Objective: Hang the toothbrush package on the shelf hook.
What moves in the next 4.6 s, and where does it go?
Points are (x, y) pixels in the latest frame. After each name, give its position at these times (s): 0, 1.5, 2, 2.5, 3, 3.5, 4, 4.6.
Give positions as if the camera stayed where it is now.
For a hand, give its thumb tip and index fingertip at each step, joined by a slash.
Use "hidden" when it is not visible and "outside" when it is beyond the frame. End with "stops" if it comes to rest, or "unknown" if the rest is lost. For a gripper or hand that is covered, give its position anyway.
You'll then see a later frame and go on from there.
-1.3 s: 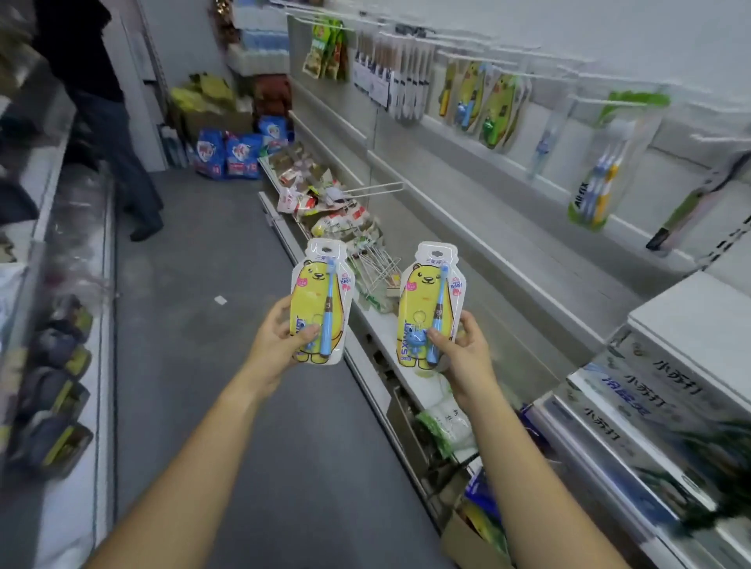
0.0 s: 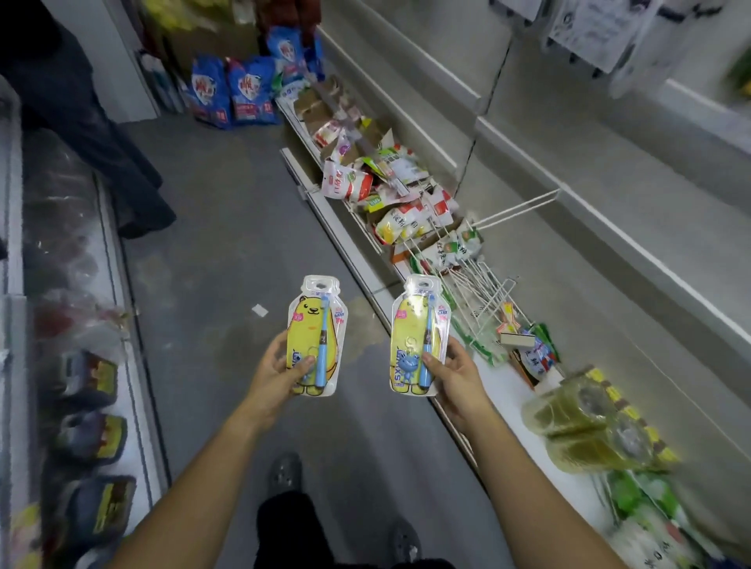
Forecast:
yellow bear pack with blue toothbrush: (419, 337) (598, 109) outside outside outside outside outside outside
yellow bear pack with blue toothbrush: (316, 337) (526, 119) (598, 89) (623, 93) (629, 111) (603, 119) (610, 110) (642, 94)
left hand: (321, 360)/(306, 333) (506, 137)/(523, 111) (563, 105)/(596, 90) (585, 113)/(618, 91) (598, 131)/(620, 106) (572, 136)/(593, 118) (576, 124)/(601, 113) (613, 110)/(627, 93)
right hand: (416, 356)/(425, 335) (583, 184)/(623, 189) (721, 140)/outside outside outside outside outside outside

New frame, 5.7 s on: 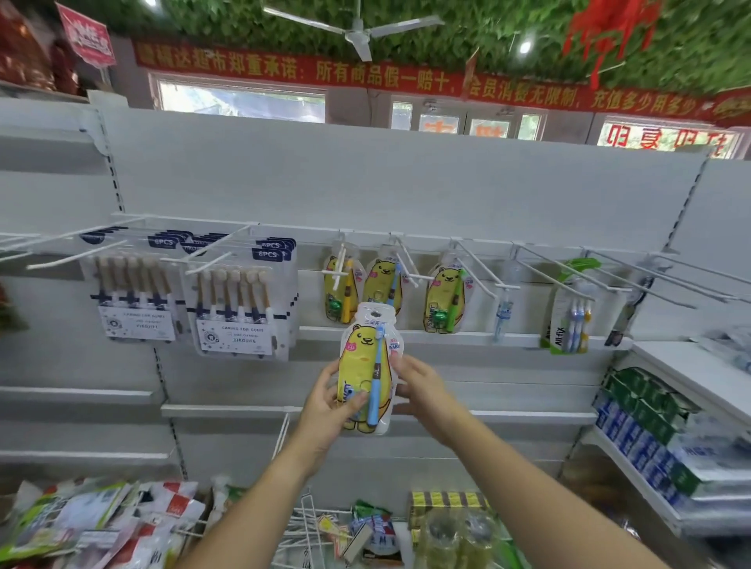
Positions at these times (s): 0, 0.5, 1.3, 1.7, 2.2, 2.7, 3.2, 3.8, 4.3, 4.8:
yellow bear pack with blue toothbrush: (368, 370) (391, 363) (402, 344) (406, 351) (412, 359) (417, 358) (393, 310) (387, 297) stops
left hand: (372, 395)/(352, 363) (381, 397)/(365, 367) (335, 323)/(330, 304) (339, 297)/(330, 278) (339, 278)/(321, 263) (338, 285)/(320, 265) (349, 295)/(333, 270) (355, 312)/(347, 300) (461, 346)/(442, 330) (715, 413)/(670, 383)
right hand: (386, 356)/(376, 360) (399, 383)/(404, 361) (413, 367)/(415, 340) (418, 365)/(419, 342) (423, 363)/(424, 342) (428, 356)/(427, 337) (398, 318)/(408, 301) (401, 320)/(413, 330) (500, 357)/(518, 339) outside

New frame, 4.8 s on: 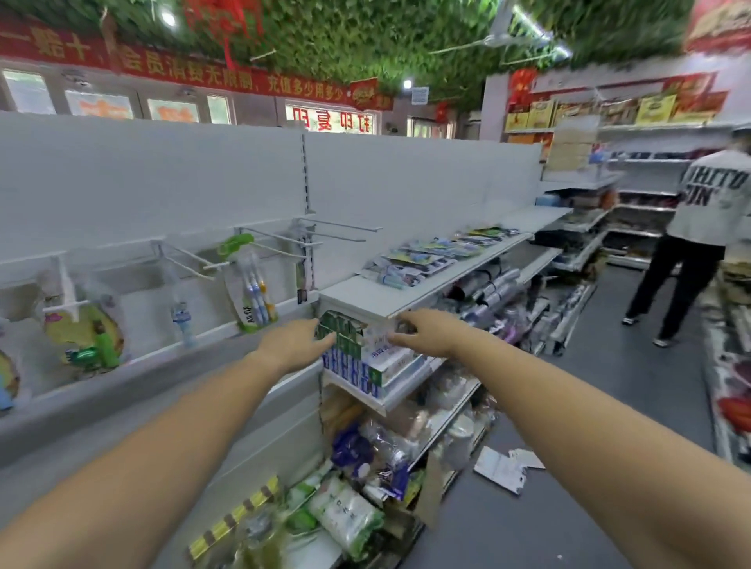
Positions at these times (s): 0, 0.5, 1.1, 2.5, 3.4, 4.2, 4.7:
left hand: (337, 333)/(317, 321) (472, 293)/(435, 283) (484, 251)/(455, 257) (468, 231)/(459, 238) (477, 229)/(456, 235) (473, 235)/(450, 240) (471, 231)/(456, 230)
right hand: (386, 337)/(404, 324) (515, 296)/(523, 286) (511, 262)/(522, 262) (511, 227)/(510, 226) (506, 216)/(507, 218) (491, 227)/(488, 224) (492, 218)/(492, 219)

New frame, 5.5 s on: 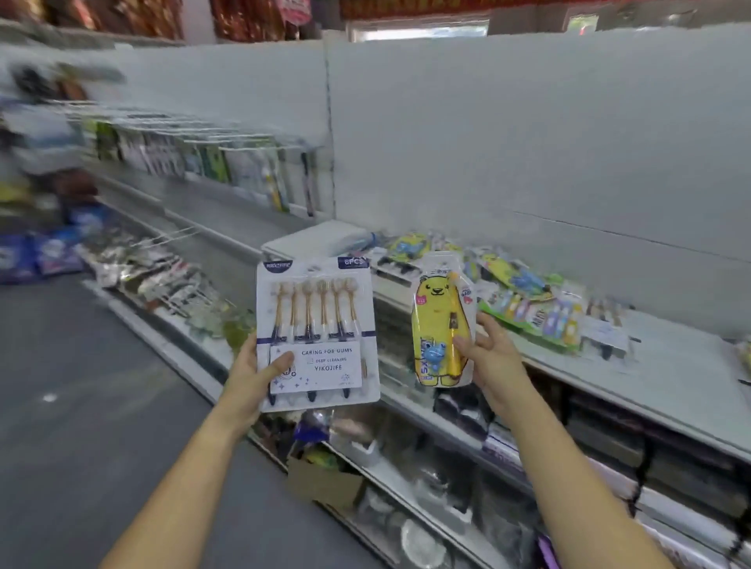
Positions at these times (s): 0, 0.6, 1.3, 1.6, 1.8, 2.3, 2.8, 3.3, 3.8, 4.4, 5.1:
white six-pack of toothbrushes: (317, 333) (65, 473) (43, 418) (35, 367) (31, 343) (0, 311) (15, 271) (48, 221) (64, 177) (49, 140) (65, 138)
yellow bear pack with yellow toothbrush: (442, 320) (176, 430) (132, 377) (118, 332) (109, 315) (74, 289) (78, 261) (100, 228) (94, 189) (89, 151) (96, 138)
left hand: (303, 351)/(283, 328) (50, 508)/(42, 487) (29, 451)/(20, 440) (23, 392)/(13, 388) (18, 364)/(9, 362) outside (7, 286)/(6, 284) (40, 231)/(52, 237) (71, 194)/(79, 186) (52, 149)/(80, 151) (73, 150)/(83, 143)
right hand: (454, 340)/(459, 316) (199, 446)/(202, 429) (152, 394)/(155, 385) (136, 349)/(138, 340) (127, 332)/(129, 323) (92, 304)/(99, 300) (95, 277)/(102, 273) (114, 246)/(125, 242) (110, 207)/(123, 205) (106, 167)/(118, 163) (115, 154)/(119, 145)

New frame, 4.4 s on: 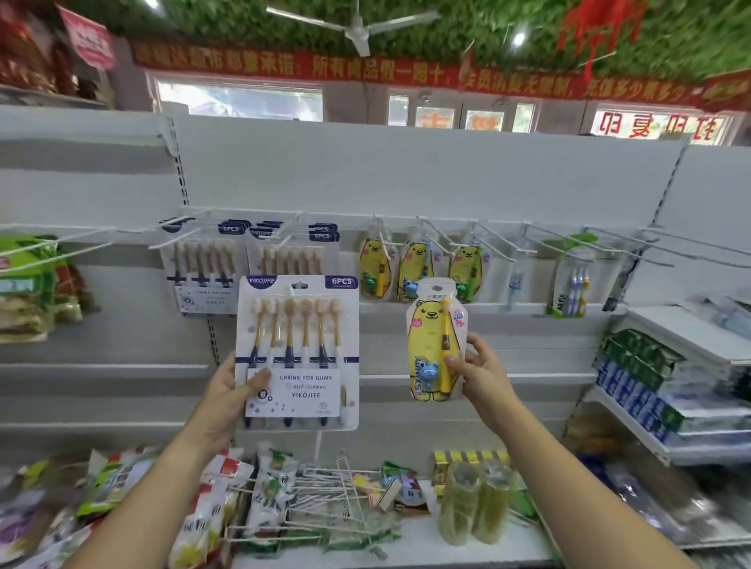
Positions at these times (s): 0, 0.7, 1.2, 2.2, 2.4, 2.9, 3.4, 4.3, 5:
white six-pack of toothbrushes: (297, 352) (296, 334) (299, 336) (277, 315) (273, 309) (286, 285) (293, 283) (296, 288) hidden
yellow bear pack with yellow toothbrush: (435, 340) (455, 311) (462, 306) (440, 295) (441, 295) (436, 287) (425, 280) (427, 274) hidden
left hand: (278, 371)/(268, 350) (271, 353)/(264, 329) (281, 352)/(263, 333) (254, 333)/(246, 315) (253, 328)/(243, 312) (264, 289)/(257, 278) (271, 299)/(256, 298) (459, 338)/(441, 328) outside
right hand: (441, 358)/(448, 342) (460, 327)/(467, 310) (466, 317)/(471, 301) (449, 310)/(460, 294) (447, 309)/(460, 294) (447, 296)/(461, 284) (440, 304)/(450, 299) (547, 369)/(568, 351) outside

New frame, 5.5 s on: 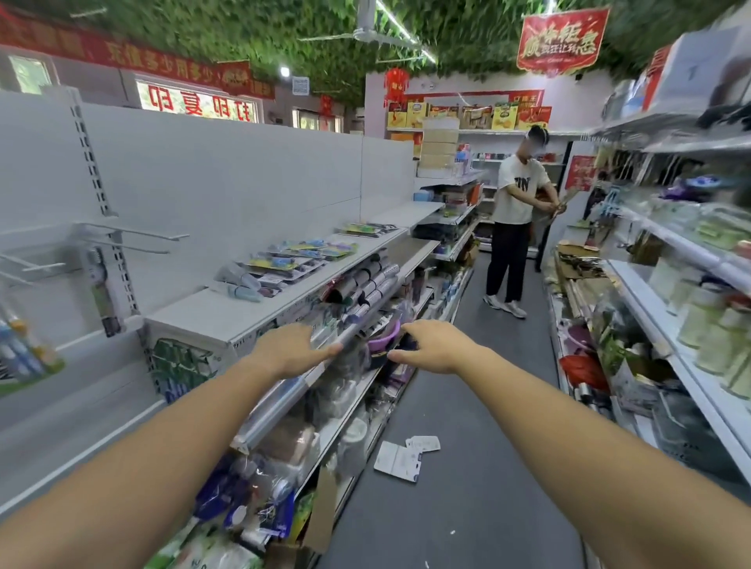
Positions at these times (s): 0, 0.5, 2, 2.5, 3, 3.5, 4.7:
yellow bear pack with blue toothbrush: (298, 249) (298, 249) (298, 249) (298, 249) (305, 248) (316, 232) (344, 216)
green multipack of toothbrushes: hidden (326, 254) (326, 254) (326, 254) (326, 254) (326, 254) (319, 233)
left hand: (345, 345)/(308, 345) (304, 299)/(273, 300) (299, 230)/(280, 234) (292, 225)/(280, 235) (287, 230)/(271, 238) (294, 234)/(282, 237) (324, 230)/(316, 231)
right hand: (388, 353)/(411, 342) (355, 301)/(368, 280) (344, 228)/(345, 224) (319, 231)/(314, 228) (309, 251)/(302, 241) (321, 231)/(316, 225) (351, 217)/(345, 215)

